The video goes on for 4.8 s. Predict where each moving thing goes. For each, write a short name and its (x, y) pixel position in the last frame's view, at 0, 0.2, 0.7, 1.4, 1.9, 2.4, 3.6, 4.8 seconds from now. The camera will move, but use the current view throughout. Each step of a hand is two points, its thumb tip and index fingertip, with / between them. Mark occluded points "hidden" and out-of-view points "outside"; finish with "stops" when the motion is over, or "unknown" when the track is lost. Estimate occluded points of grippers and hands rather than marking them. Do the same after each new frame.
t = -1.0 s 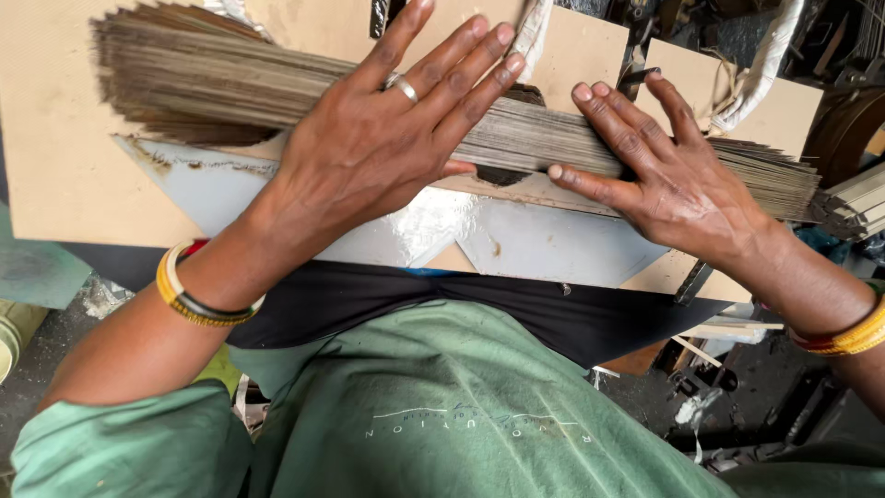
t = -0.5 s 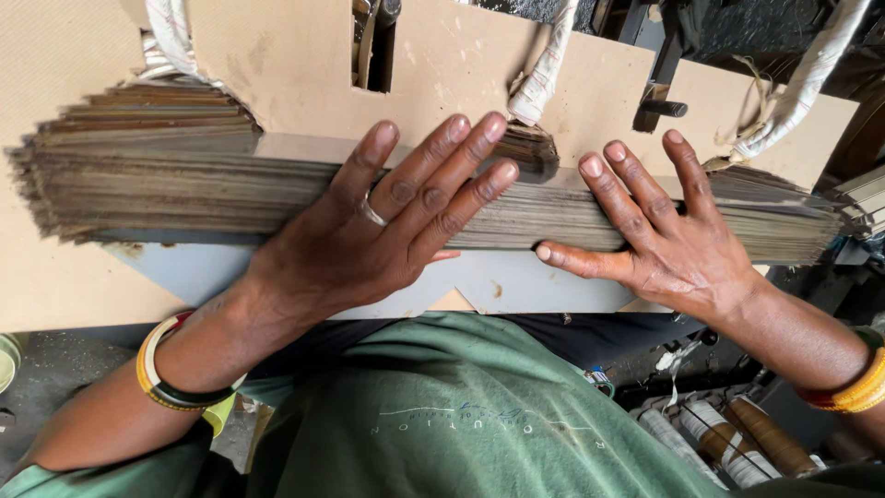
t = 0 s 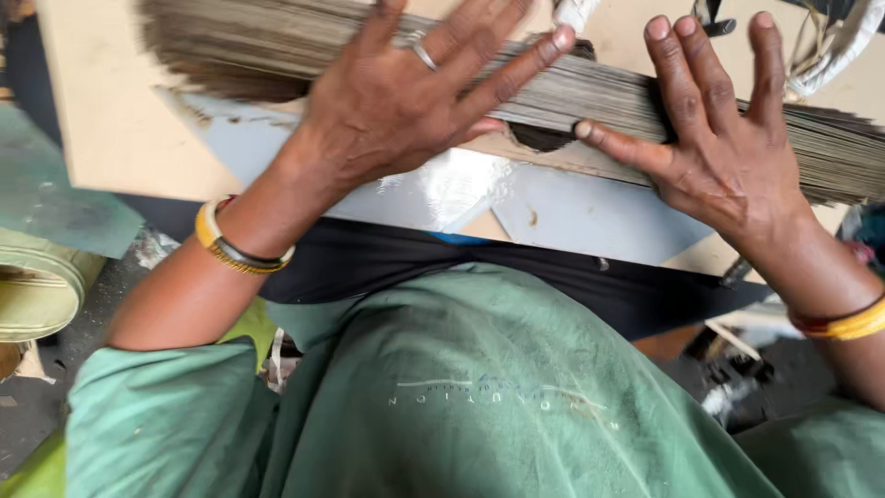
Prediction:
thin grey notched metal lamination sheet: (489, 184) (489, 184) (491, 177) (488, 181) (491, 181) (491, 188) (425, 115) (412, 62)
left hand: (481, 127)/(535, 64) (485, 201)/(503, 147) (465, 217)/(463, 138) (469, 214)/(454, 140) (474, 214)/(457, 140) (470, 222)/(458, 146) (129, 72)/(141, 63) unknown
right hand: (658, 128)/(590, 124) (557, 197)/(571, 158) (507, 225)/(543, 154) (508, 235)/(540, 161) (520, 233)/(548, 159) (502, 244)/(538, 168) (617, 181)/(620, 177) (594, 140)/(609, 136)

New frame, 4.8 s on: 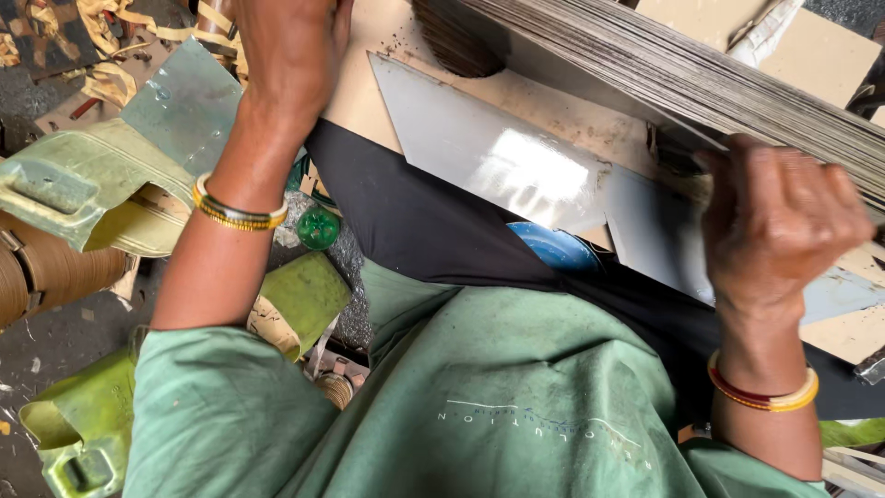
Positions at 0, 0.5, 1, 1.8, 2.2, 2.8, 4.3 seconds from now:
thin grey notched metal lamination sheet: (567, 76) (608, 92) (695, 138) (708, 131) hidden hidden hidden
right hand: (720, 175)/(737, 174) (787, 187)/(816, 178) (793, 184)/(829, 169) (777, 173)/(845, 124) (782, 173)/(775, 126) (805, 185)/(759, 152) (671, 259)/(730, 210)

